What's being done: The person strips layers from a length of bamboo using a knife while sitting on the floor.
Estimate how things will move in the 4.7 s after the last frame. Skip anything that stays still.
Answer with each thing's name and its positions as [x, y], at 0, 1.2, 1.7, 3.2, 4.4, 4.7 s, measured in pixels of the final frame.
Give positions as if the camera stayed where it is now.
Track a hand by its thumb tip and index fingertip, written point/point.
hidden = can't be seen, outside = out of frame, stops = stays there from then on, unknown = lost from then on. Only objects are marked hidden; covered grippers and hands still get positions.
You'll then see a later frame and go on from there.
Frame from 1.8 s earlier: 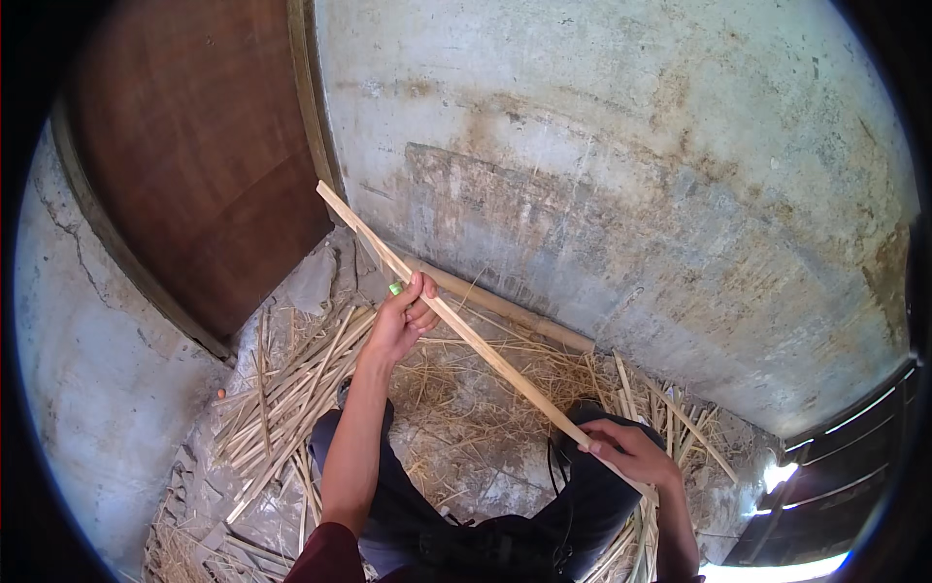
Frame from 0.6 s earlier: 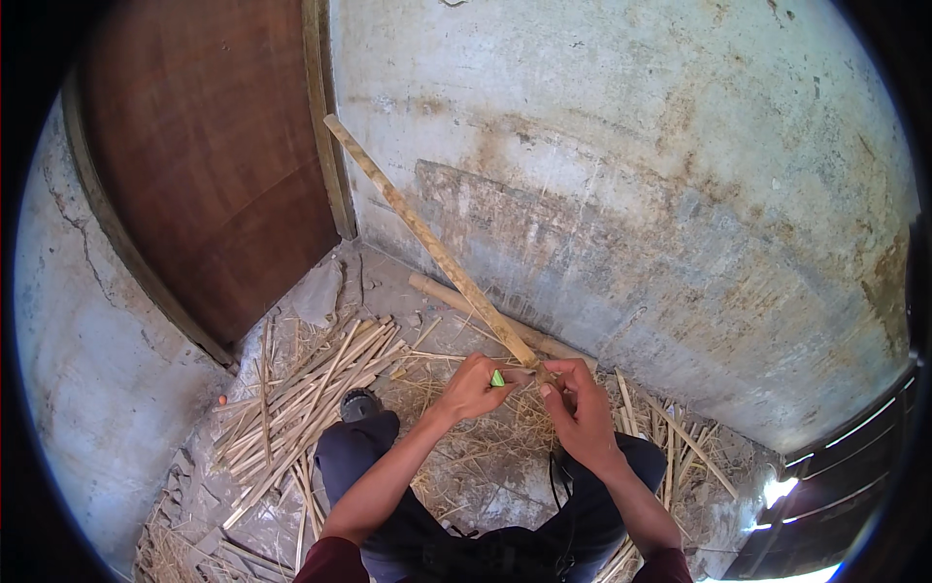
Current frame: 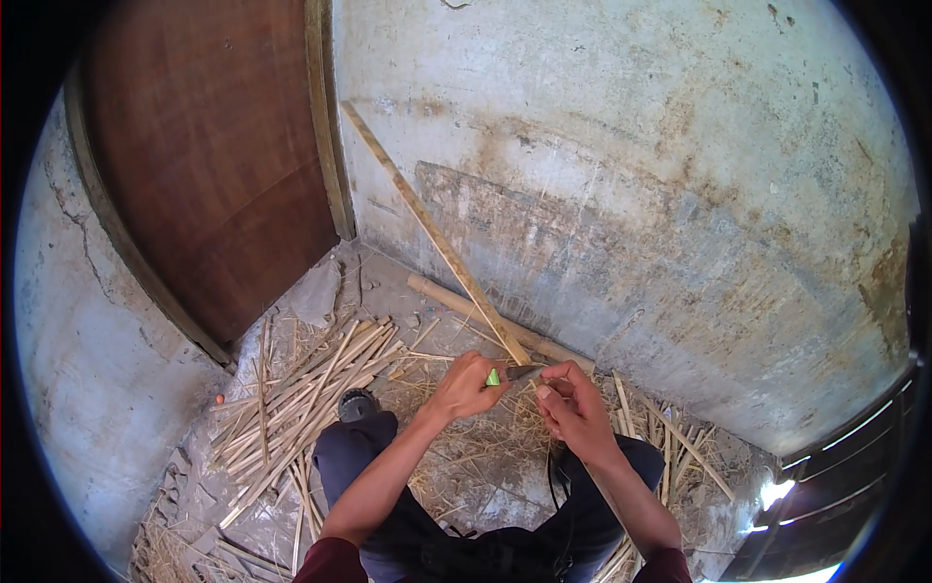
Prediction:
long flat bamboo strip: [478, 296] [495, 297] [497, 322] [492, 309] [498, 361] [507, 366]
green-handled knife: [510, 373] [511, 366] [468, 323] [509, 365] [434, 306] [430, 300]
left hand: [504, 381]/[494, 384] [503, 373]/[500, 369] [469, 332]/[453, 346] [498, 375]/[498, 371] [441, 317]/[425, 334] [436, 313]/[420, 327]
right hand: [541, 391]/[539, 380] [546, 399]/[548, 386] [557, 426]/[562, 413] [554, 418]/[557, 403] [581, 474]/[587, 462] [601, 478]/[605, 466]

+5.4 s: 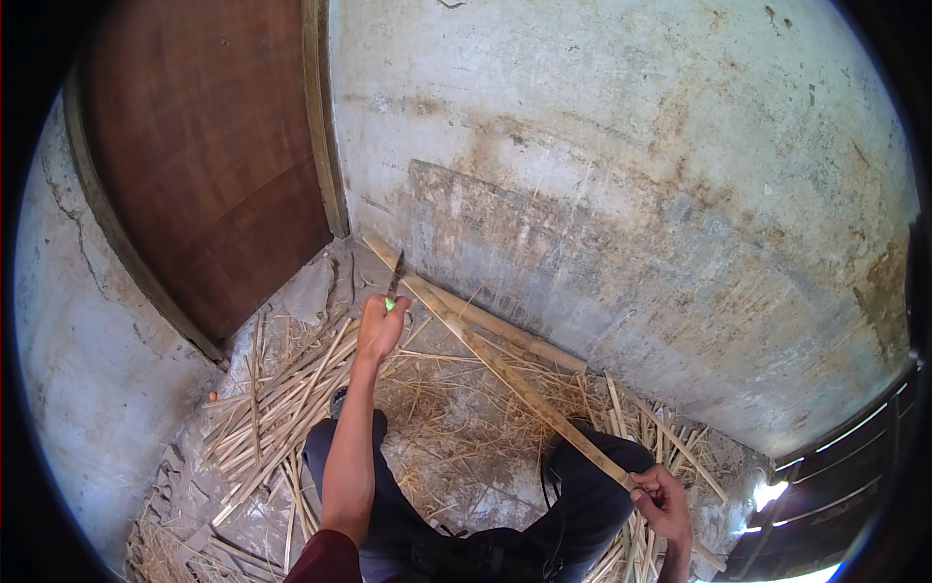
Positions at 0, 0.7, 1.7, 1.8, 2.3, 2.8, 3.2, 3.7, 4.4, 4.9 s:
long flat bamboo strip: [529, 396] [559, 419] [539, 336] [530, 337] [494, 333] [482, 313] [475, 318] [475, 314] [487, 312] [478, 317]
green-handled knife: [395, 283] [372, 274] [494, 357] [491, 356] [507, 372] [510, 379] [506, 379] [505, 379] [495, 366] [499, 378]
left hand: [404, 300]/[397, 317] [385, 290]/[381, 308] [492, 367]/[475, 374] [490, 366]/[472, 374] [501, 380]/[487, 383] [502, 387]/[502, 381] [492, 383]/[500, 377] [486, 381]/[505, 371] [479, 373]/[476, 367] [486, 386]/[489, 375]
right hand: [633, 495]/[635, 483] [672, 507]/[675, 497] [598, 432]/[593, 432] [591, 429]/[587, 428] [562, 422]/[568, 403] [551, 420]/[558, 398] [543, 420]/[543, 407] [541, 424]/[544, 410] [553, 429]/[558, 410] [548, 429]/[553, 410]

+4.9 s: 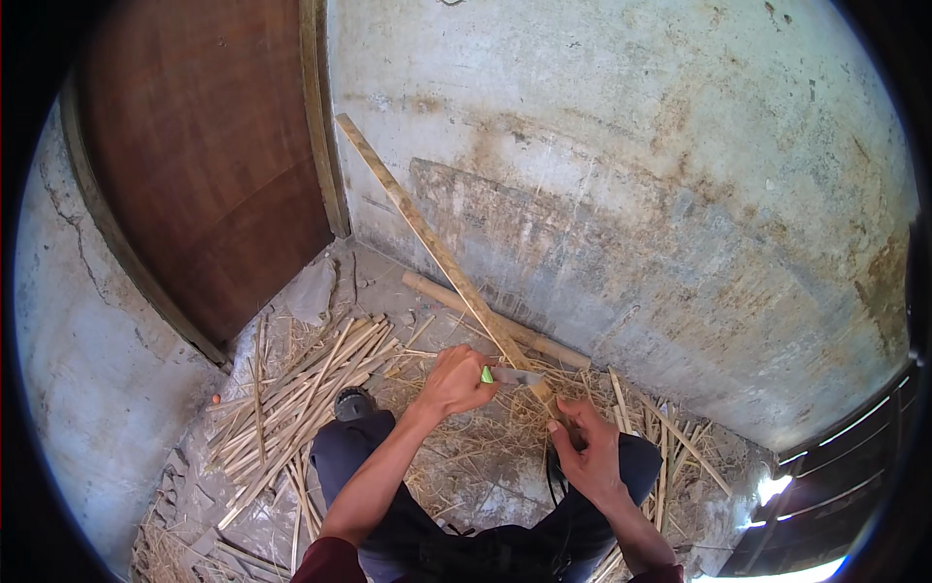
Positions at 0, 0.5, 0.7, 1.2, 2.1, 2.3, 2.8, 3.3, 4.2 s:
long flat bamboo strip: [484, 315] [487, 316] [486, 315] [487, 353] [521, 386] [531, 391] [550, 394] [564, 403] [570, 410]
green-handled knife: [505, 376] [503, 374] [498, 369] [445, 322] [418, 301] [417, 298] [407, 290] [396, 282] [395, 278]
left hand: [492, 384]/[494, 373] [491, 384]/[499, 373] [492, 375]/[490, 371] [452, 331]/[434, 343] [426, 309]/[405, 326] [425, 309]/[404, 327] [415, 303]/[397, 320] [402, 293]/[387, 310] [401, 294]/[387, 310]
right hand: [555, 426]/[561, 407] [553, 433]/[559, 412] [550, 433]/[557, 414] [556, 464]/[563, 445] [607, 489]/[614, 471] [623, 490]/[628, 475] [649, 493]/[655, 479] [662, 498]/[669, 488] [664, 497]/[667, 486]

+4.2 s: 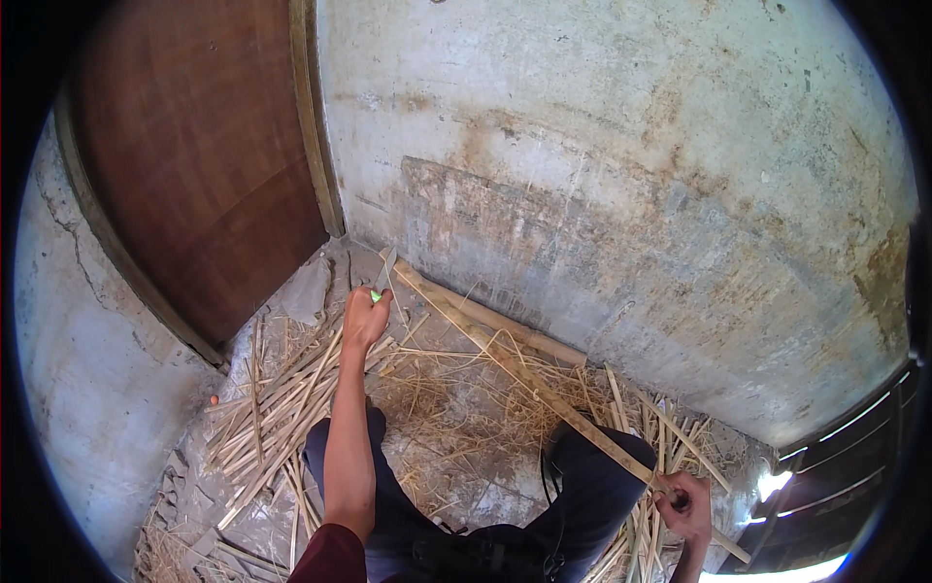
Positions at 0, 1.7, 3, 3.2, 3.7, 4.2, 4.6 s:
long flat bamboo strip: [561, 408] [599, 388] [513, 354] [513, 352] [507, 345] [496, 341] [494, 346]
green-handled knife: [383, 277] [417, 297] [477, 346] [496, 366] [515, 377] [524, 385] [523, 382]
left hand: [389, 293]/[376, 308] [425, 310]/[414, 324] [482, 360]/[476, 356] [491, 376]/[485, 373] [500, 388]/[493, 384] [502, 394]/[503, 381] [498, 389]/[503, 375]
right hand: [657, 496]/[660, 485] [630, 417]/[627, 397] [580, 415]/[569, 417] [575, 414]/[562, 415] [565, 416]/[560, 406] [554, 418]/[551, 407] [549, 422]/[551, 406]

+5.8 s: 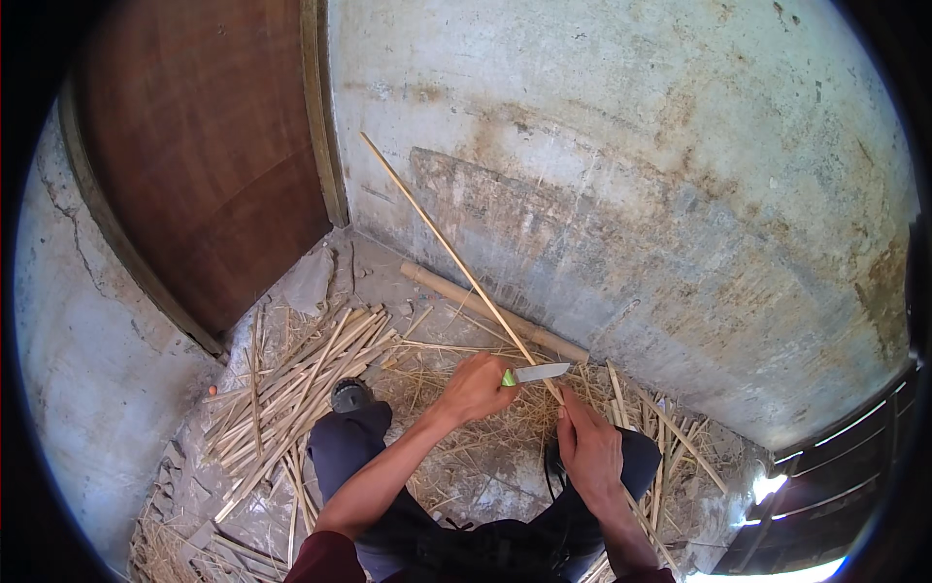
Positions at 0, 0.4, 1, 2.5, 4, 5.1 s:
long flat bamboo strip: [515, 338] [519, 340] [520, 339] [517, 347] [557, 401] [591, 397]
green-handled knife: [532, 373] [533, 372] [531, 370] [522, 359] [433, 283] [365, 254]
left hand: [513, 386]/[501, 385] [513, 385]/[505, 381] [511, 381]/[504, 377] [507, 372]/[493, 371] [434, 299]/[417, 319] [378, 274]/[370, 294]
right hand: [563, 414]/[566, 385] [566, 417]/[570, 388] [566, 418]/[571, 388] [566, 431]/[571, 397] [643, 483]/[641, 457] [695, 491]/[696, 468]

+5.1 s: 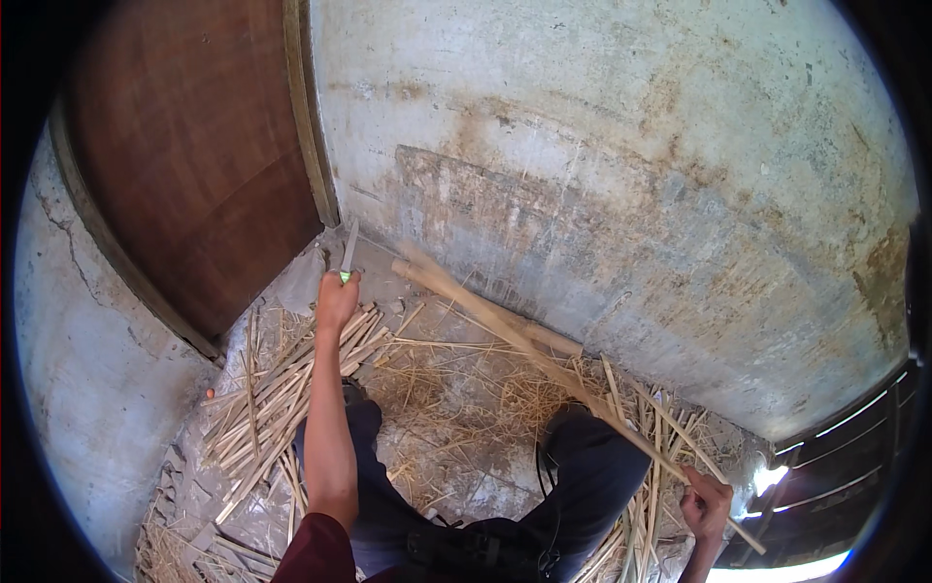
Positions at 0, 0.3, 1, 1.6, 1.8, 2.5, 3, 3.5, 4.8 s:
long flat bamboo strip: [578, 392] [624, 369] [540, 359] [509, 338] [505, 344] [506, 343] [506, 356] stops
green-handled knife: [348, 254] [385, 268] [457, 331] [507, 364] [510, 368] [510, 367] [483, 335] [498, 356] [504, 355]
left hand: [361, 272]/[355, 293] [391, 289]/[380, 308] [482, 334]/[483, 356] [499, 375]/[482, 382] [499, 380]/[481, 382] [493, 379]/[480, 378] [476, 355]/[459, 364] [490, 371]/[463, 382] [490, 369]/[468, 376]
right hand: [687, 488]/[688, 465] [686, 470]/[690, 448] [595, 418]/[589, 415] [560, 398]/[557, 392] [556, 398]/[555, 390] [551, 411]/[555, 399] [551, 425]/[556, 415] [549, 419]/[554, 409] [553, 426]/[558, 414]

